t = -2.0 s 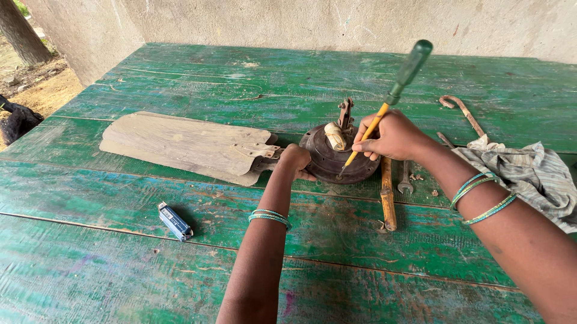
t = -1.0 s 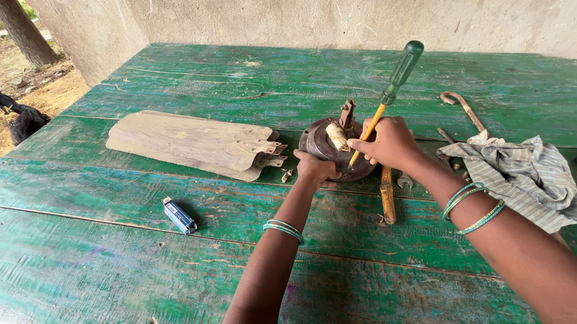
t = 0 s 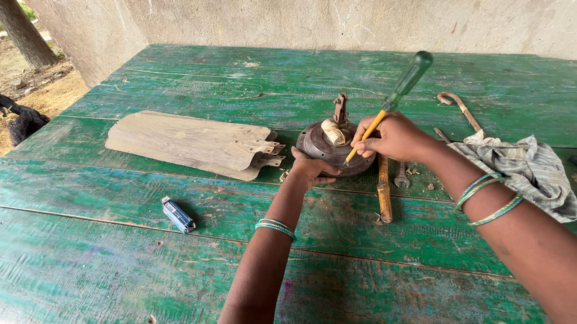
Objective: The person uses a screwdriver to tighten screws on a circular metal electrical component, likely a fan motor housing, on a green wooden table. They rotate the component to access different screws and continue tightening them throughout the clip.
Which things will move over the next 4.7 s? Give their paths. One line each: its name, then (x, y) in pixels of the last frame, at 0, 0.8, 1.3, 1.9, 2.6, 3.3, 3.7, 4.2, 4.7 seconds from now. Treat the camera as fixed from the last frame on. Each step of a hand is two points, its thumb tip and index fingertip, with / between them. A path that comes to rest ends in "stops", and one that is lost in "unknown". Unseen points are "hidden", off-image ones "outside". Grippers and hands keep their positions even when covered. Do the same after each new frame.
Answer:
green-handled screwdriver with yellow shaft: (386, 109) (377, 108) (388, 112) (382, 102) (369, 106) (390, 104) (360, 99) (381, 101) (382, 99)
right hand: (357, 145)/(356, 144) (346, 143)/(358, 143) (347, 140)/(369, 146) (354, 146)/(354, 144) (342, 144)/(353, 145) (353, 148)/(355, 147) (342, 147)/(349, 145) (347, 145)/(355, 149) (344, 143)/(354, 140)

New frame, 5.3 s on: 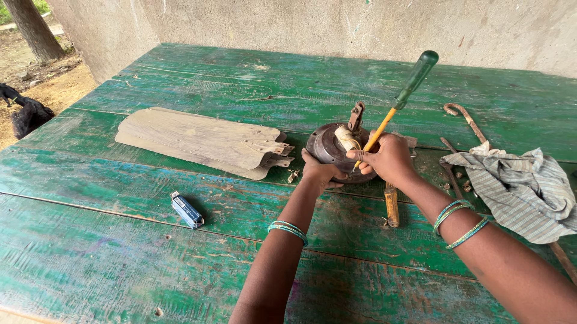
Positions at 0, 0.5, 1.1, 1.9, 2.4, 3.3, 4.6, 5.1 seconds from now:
green-handled screwdriver with yellow shaft: (393, 111) (403, 107) (413, 125) (388, 108) (397, 113) (406, 122) (442, 106) (504, 96)
left hand: (344, 176)/(303, 149) (344, 175)/(303, 151) (343, 174)/(301, 151) (343, 175)/(302, 151) (343, 174)/(303, 151) (343, 174)/(302, 151) (346, 172)/(303, 152) (312, 154)/(308, 157)
right hand: (350, 154)/(364, 153) (361, 143)/(367, 146) (367, 157)/(370, 154) (357, 154)/(363, 152) (360, 152)/(369, 150) (370, 159)/(370, 154) (383, 130)/(396, 131) (429, 118)/(441, 118)

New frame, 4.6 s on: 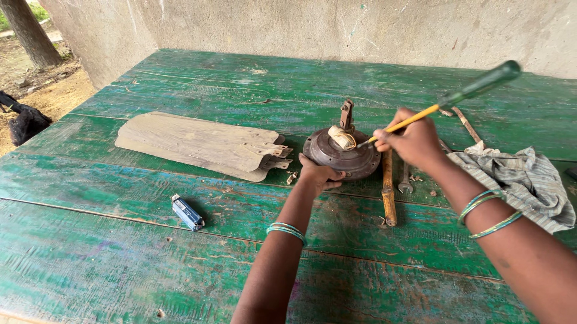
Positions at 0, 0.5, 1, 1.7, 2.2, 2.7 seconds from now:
green-handled screwdriver with yellow shaft: (435, 107) (494, 97) (487, 99) (433, 143) (455, 147) (468, 155)
left hand: (343, 173)/(300, 154) (309, 155)/(306, 158) (310, 154)/(302, 150) (312, 150)/(304, 146) (412, 188)/(411, 187) (396, 173)/(395, 171)
right hand: (379, 131)/(391, 132) (423, 119)/(434, 119) (420, 123)/(429, 122) (427, 164)/(433, 167) (450, 163)/(455, 168) (467, 169)/(469, 173)

